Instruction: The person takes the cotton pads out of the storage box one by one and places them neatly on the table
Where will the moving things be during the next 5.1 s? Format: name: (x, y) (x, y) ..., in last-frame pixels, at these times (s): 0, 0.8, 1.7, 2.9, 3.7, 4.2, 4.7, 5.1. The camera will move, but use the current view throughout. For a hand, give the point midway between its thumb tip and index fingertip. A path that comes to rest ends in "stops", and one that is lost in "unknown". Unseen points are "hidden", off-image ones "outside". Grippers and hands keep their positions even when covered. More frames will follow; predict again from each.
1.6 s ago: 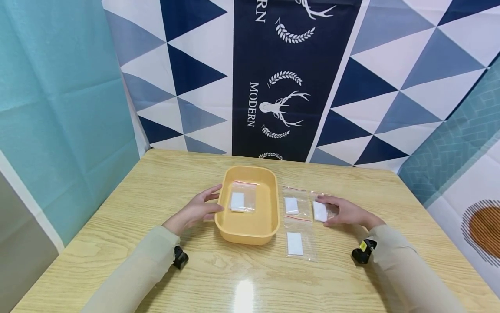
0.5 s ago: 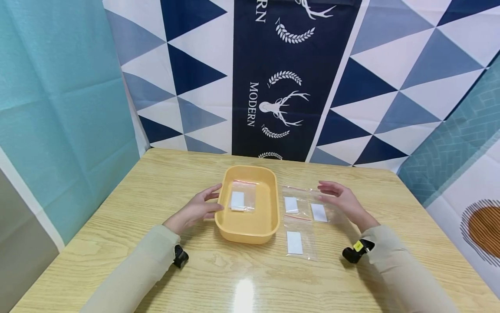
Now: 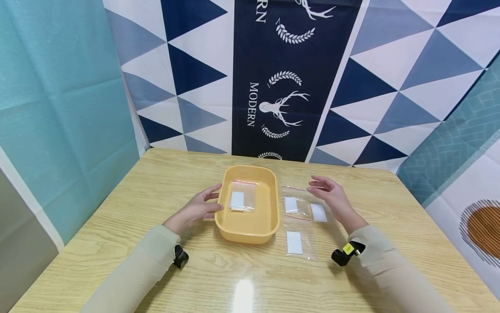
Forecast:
cotton pad in clear zip bag: (240, 199) (240, 199) (240, 199) (240, 199) (240, 199) (239, 198) (238, 190) (240, 178)
right hand: (318, 182) (294, 171) (269, 157) (246, 173) (247, 192) (250, 200) (250, 192) (251, 180)

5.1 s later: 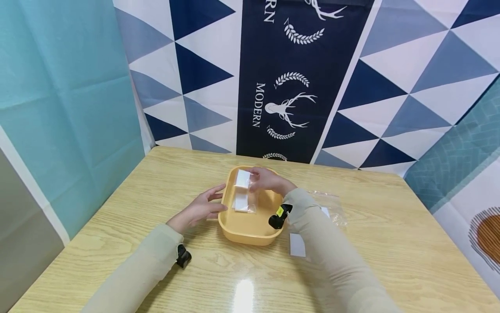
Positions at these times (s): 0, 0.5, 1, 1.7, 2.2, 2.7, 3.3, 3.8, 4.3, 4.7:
cotton pad in clear zip bag: (245, 179) (251, 172) (262, 176) (288, 192) (313, 209) (336, 229) (339, 247) (335, 257) (336, 257) (332, 259)
right hand: (256, 181) (262, 176) (272, 180) (296, 195) (322, 212) (345, 230) (348, 248) (345, 257) (347, 258) (350, 236)

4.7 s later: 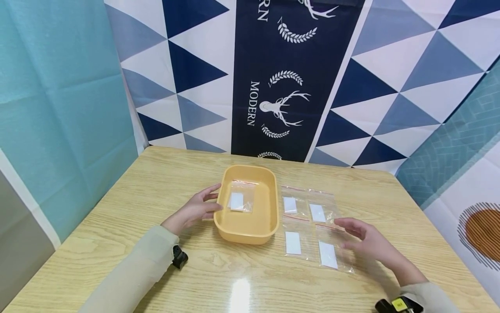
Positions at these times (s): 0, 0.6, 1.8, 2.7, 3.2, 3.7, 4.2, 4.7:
right hand: (344, 232) (333, 213) (295, 184) (268, 162) (258, 162) (248, 174) (244, 188) (245, 200)

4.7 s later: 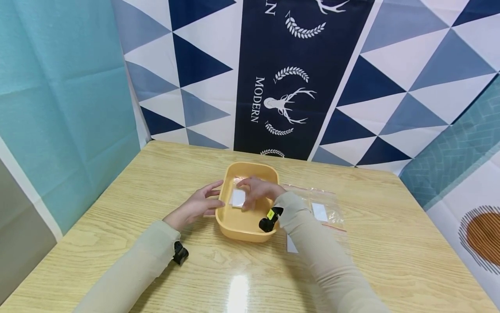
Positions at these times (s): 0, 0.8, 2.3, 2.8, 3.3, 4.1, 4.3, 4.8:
cotton pad in clear zip bag: (240, 197) (240, 189) (262, 189) (290, 204) (318, 214) (355, 215) (359, 212) (357, 211)
right hand: (247, 198) (249, 193) (270, 193) (297, 205) (325, 216) (363, 217) stops

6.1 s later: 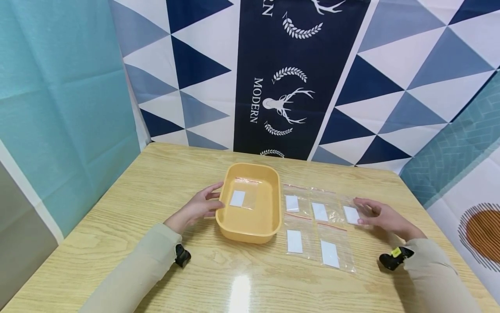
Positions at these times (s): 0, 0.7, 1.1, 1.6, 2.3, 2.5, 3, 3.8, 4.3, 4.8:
right hand: (364, 210) (364, 191) (350, 185) (333, 180) (304, 168) (298, 165) (283, 156) (269, 154) (251, 167) (247, 182)

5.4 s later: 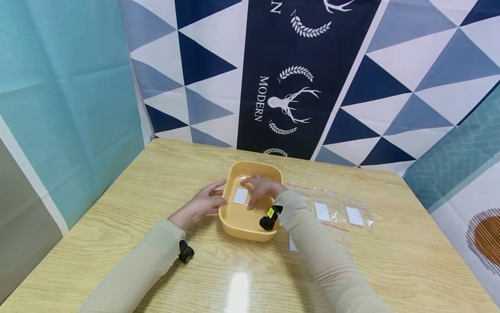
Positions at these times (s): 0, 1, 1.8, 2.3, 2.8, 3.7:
cotton pad in clear zip bag: (242, 195) (243, 184) (249, 175) (261, 184) (289, 202) (350, 244)
right hand: (252, 196) (255, 185) (260, 177) (273, 184) (301, 202) (362, 244)

